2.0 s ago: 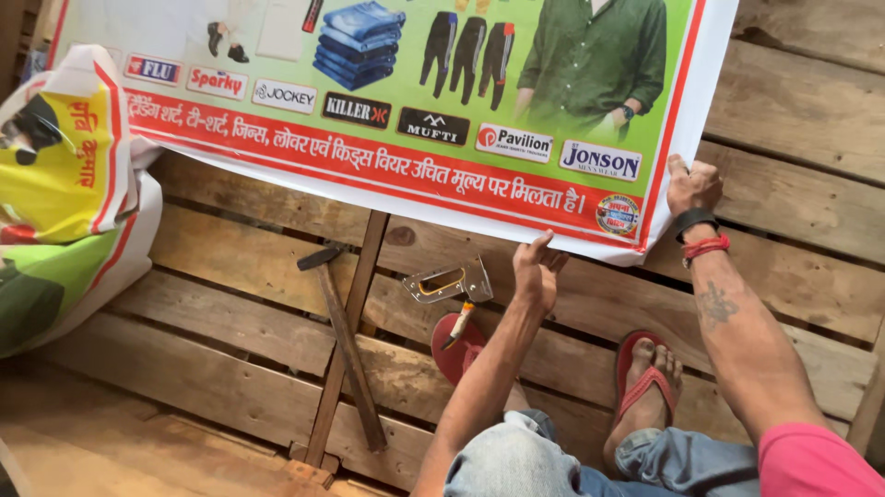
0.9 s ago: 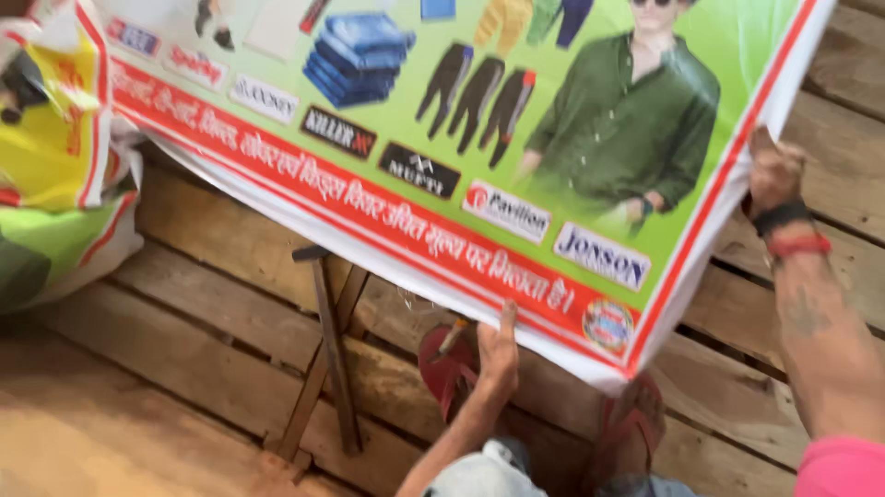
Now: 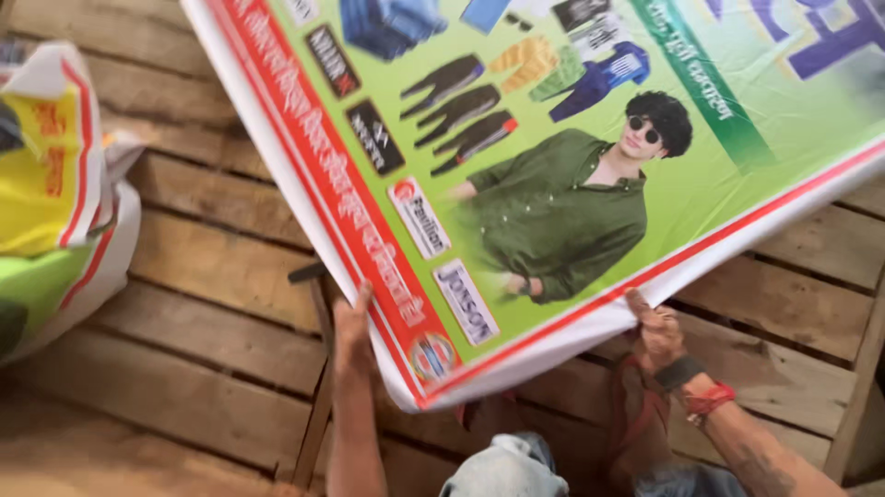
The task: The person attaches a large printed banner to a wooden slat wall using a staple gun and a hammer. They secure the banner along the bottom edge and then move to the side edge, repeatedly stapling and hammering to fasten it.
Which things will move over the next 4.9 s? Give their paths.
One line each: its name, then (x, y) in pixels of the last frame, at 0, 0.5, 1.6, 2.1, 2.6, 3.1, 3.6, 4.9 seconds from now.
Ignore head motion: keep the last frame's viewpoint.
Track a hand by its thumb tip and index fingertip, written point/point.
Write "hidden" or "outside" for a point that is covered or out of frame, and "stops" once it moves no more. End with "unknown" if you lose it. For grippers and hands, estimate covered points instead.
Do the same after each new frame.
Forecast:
green printed banner on wooden frame: (539, 152) (524, 169) (485, 152) (470, 143) (452, 161) (451, 158) (450, 163) (465, 155)
left hand: (366, 285)/(375, 281) (301, 205)/(308, 201) (420, 262)/(427, 261) (363, 250)/(367, 249) (401, 238)/(413, 239) (514, 227)/(509, 226) (546, 222)/(534, 225) (534, 236)/(530, 231)
right hand: (635, 296)/(631, 304) (533, 283)/(537, 308) (646, 209)/(633, 227) (624, 212)/(613, 225) (633, 184)/(615, 203) (594, 204)/(613, 229) (599, 209)/(618, 237) (568, 228)/(577, 250)

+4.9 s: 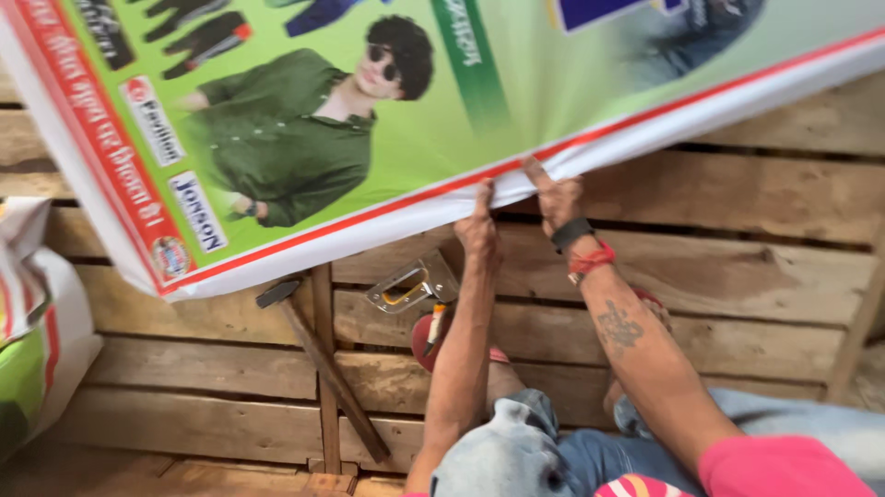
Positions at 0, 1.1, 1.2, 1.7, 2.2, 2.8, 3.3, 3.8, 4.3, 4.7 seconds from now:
green printed banner on wooden frame: (387, 104) (394, 114) (395, 115) (386, 82) (387, 98) (396, 108) (399, 133) (405, 133) (412, 148) (413, 142)
metal staple gun with yellow handle: (415, 289) (415, 289) (415, 289) (415, 279) (473, 188) (498, 200) (507, 200) (477, 253) (419, 276) (438, 244)
left hand: (485, 178)/(483, 172) (490, 185)/(487, 181) (477, 217)/(481, 213) (436, 313)/(404, 271) (464, 228)/(456, 216) (501, 230)/(498, 238) (512, 227)/(501, 241) (474, 285)/(476, 272) (430, 298)/(429, 287) (452, 266)/(445, 258)
right hand: (523, 158)/(538, 178) (532, 159)/(558, 198) (533, 160)/(558, 193) (519, 156)/(538, 192) (516, 152)/(540, 192) (497, 185)/(510, 227) (499, 203)/(509, 242) (502, 189)/(512, 227) (456, 196)/(466, 212) (465, 184)/(495, 217)

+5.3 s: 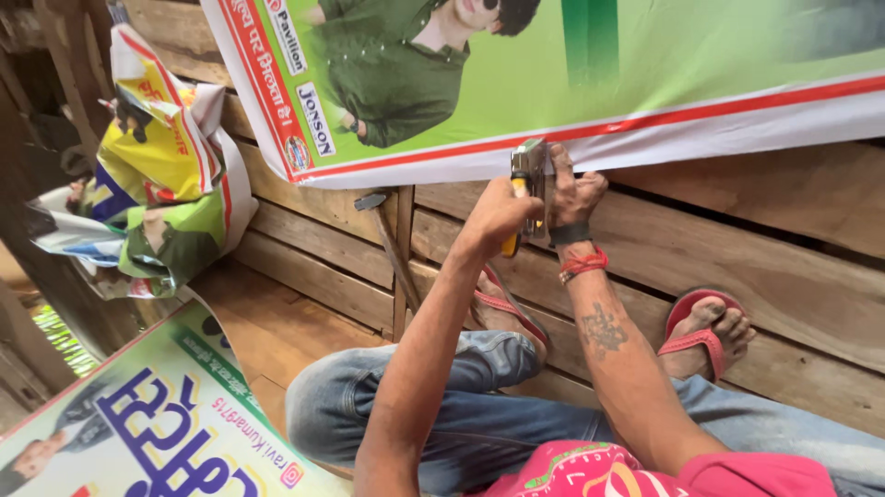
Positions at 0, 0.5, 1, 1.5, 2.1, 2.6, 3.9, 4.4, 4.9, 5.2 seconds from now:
green printed banner on wooden frame: (526, 69) (524, 97) (531, 77) (525, 71) (523, 78) (521, 95) (513, 76) (523, 71) (525, 61) (524, 62)
metal staple gun with yellow handle: (530, 179) (549, 132) (508, 229) (410, 254) (403, 204) (421, 155) (381, 268) (396, 279) stops
hammer with wooden handle: (396, 255) (396, 255) (396, 255) (396, 255) (396, 255) (396, 255) (396, 255) (400, 233) (416, 211) (429, 197)
left hand: (538, 207)/(540, 207) (537, 211)/(527, 218) (507, 251)/(509, 253) (473, 241)/(472, 228) (484, 209)/(481, 203) (491, 216)/(483, 217) (471, 265)/(445, 236) (420, 232)/(405, 233) (453, 214)/(449, 190) (471, 201)/(461, 183)
right hand: (555, 147)/(576, 191) (547, 171)/(559, 215) (556, 143)/(581, 185) (518, 132)/(543, 164) (510, 142)/(528, 179) (505, 171)/(510, 202) (510, 132)/(539, 161) (513, 131)/(530, 154) (520, 127)/(546, 155) (513, 136)/(528, 144)

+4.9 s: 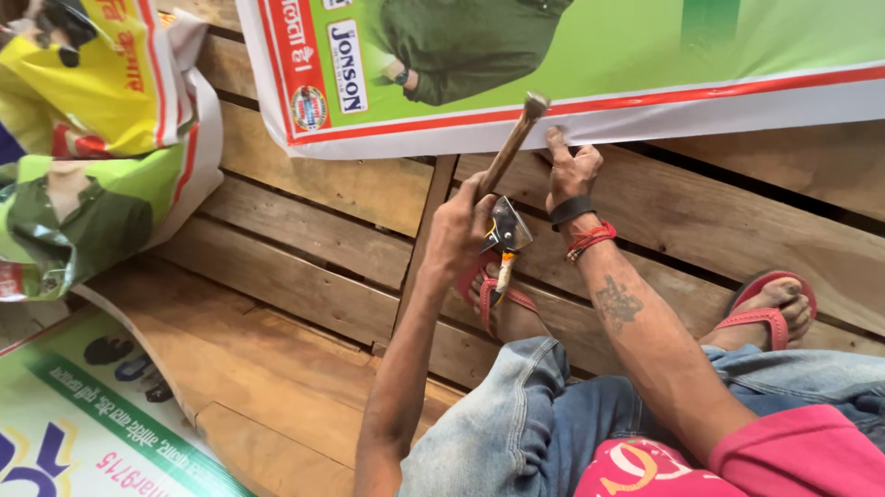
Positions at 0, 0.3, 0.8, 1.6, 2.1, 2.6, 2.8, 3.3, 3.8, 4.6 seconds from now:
green printed banner on wooden frame: (567, 55) (572, 53) (562, 61) (533, 78) (524, 85) (530, 84) (527, 89) (521, 85) (511, 82) (485, 87)
metal staple gun with yellow handle: (506, 231) (506, 231) (506, 231) (453, 231) (399, 224) (437, 134) (442, 124) (442, 127) (381, 199) (351, 144)
hammer with wooden handle: (498, 168) (510, 155) (500, 168) (357, 258) stops
left hand: (493, 198)/(488, 172) (508, 188)/(495, 169) (499, 195)/(489, 177) (530, 286)/(487, 231) (428, 270)/(429, 250) (461, 192)/(454, 187) (464, 188)/(460, 192) (461, 177)/(453, 191) (408, 245)/(413, 233) (402, 204)/(398, 204)
right hand: (551, 122)/(573, 154) (550, 128)/(560, 139) (558, 131)/(562, 134) (480, 137)/(489, 141) (477, 133)/(503, 156) (472, 136)/(497, 166) (468, 142)/(491, 177) (469, 145)/(489, 181) (470, 135)/(490, 164) (424, 148)/(438, 171)

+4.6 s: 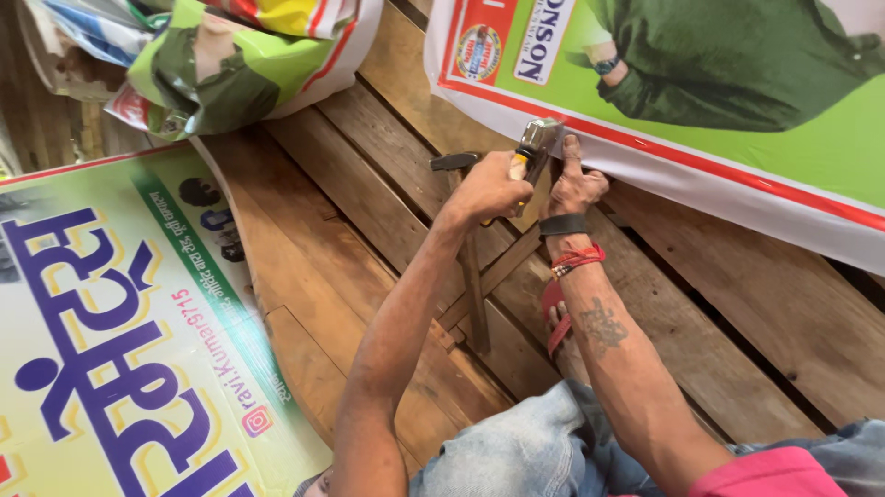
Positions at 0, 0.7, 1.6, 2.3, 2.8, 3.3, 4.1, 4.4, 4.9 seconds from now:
green printed banner on wooden frame: (684, 90) (708, 86) (715, 53) (706, 82) (682, 99) (690, 107) (692, 100) (690, 99) (716, 93)
metal staple gun with yellow handle: (535, 152) (533, 154) (488, 184) (505, 178) (503, 197) (480, 218) (503, 197) (524, 154) (537, 149)
left hand: (526, 189)/(520, 185) (532, 186)/(525, 188) (496, 212)/(503, 202) (525, 206)/(507, 192) (514, 212)/(502, 210) (485, 252)/(488, 232) (499, 232)/(497, 214) (525, 192)/(515, 181) (530, 187)/(520, 186)
right hand: (573, 129)/(576, 161) (567, 136)/(564, 174) (589, 120)/(588, 132) (582, 127)/(579, 147) (583, 138)/(588, 138) (584, 129)/(590, 150) (578, 126)/(582, 155) (575, 125)/(586, 159) (568, 130)/(564, 163)

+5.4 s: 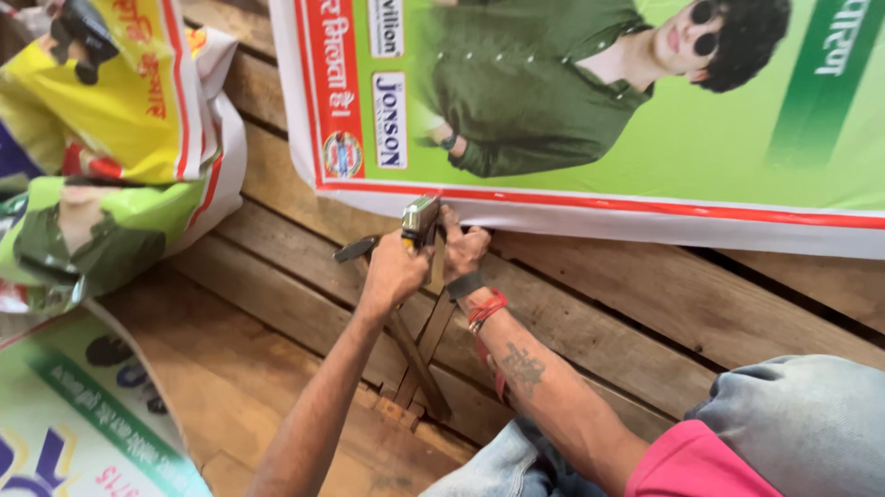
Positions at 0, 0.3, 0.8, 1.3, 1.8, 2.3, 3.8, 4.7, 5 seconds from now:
green printed banner on wooden frame: (595, 110) (599, 100) (561, 103) (516, 112) (516, 118) (515, 122) (539, 114) (566, 80) (575, 87)
metal staple gun with yellow handle: (420, 224) (420, 223) (426, 217) (364, 249) (344, 242) (359, 221) (415, 310) (436, 296) (436, 296)
hammer with wooden handle: (401, 335) (401, 335) (401, 335) (401, 335) (401, 335) (401, 335) (401, 335) (353, 229) (380, 216)
left hand: (431, 251)/(420, 243) (429, 245)/(420, 249) (436, 237)/(425, 236) (384, 266)/(385, 259) (367, 259)/(365, 248) (375, 246)/(371, 240) (452, 323)/(421, 308) (380, 235)/(363, 226) (400, 222)/(384, 211)
right hand: (444, 200)/(457, 233) (444, 205)/(453, 235) (448, 171)/(458, 196) (436, 185)/(447, 189) (403, 177)/(412, 181) (409, 182)/(419, 191) (447, 186)/(454, 181) (553, 169)/(560, 165) (552, 174)/(558, 169)

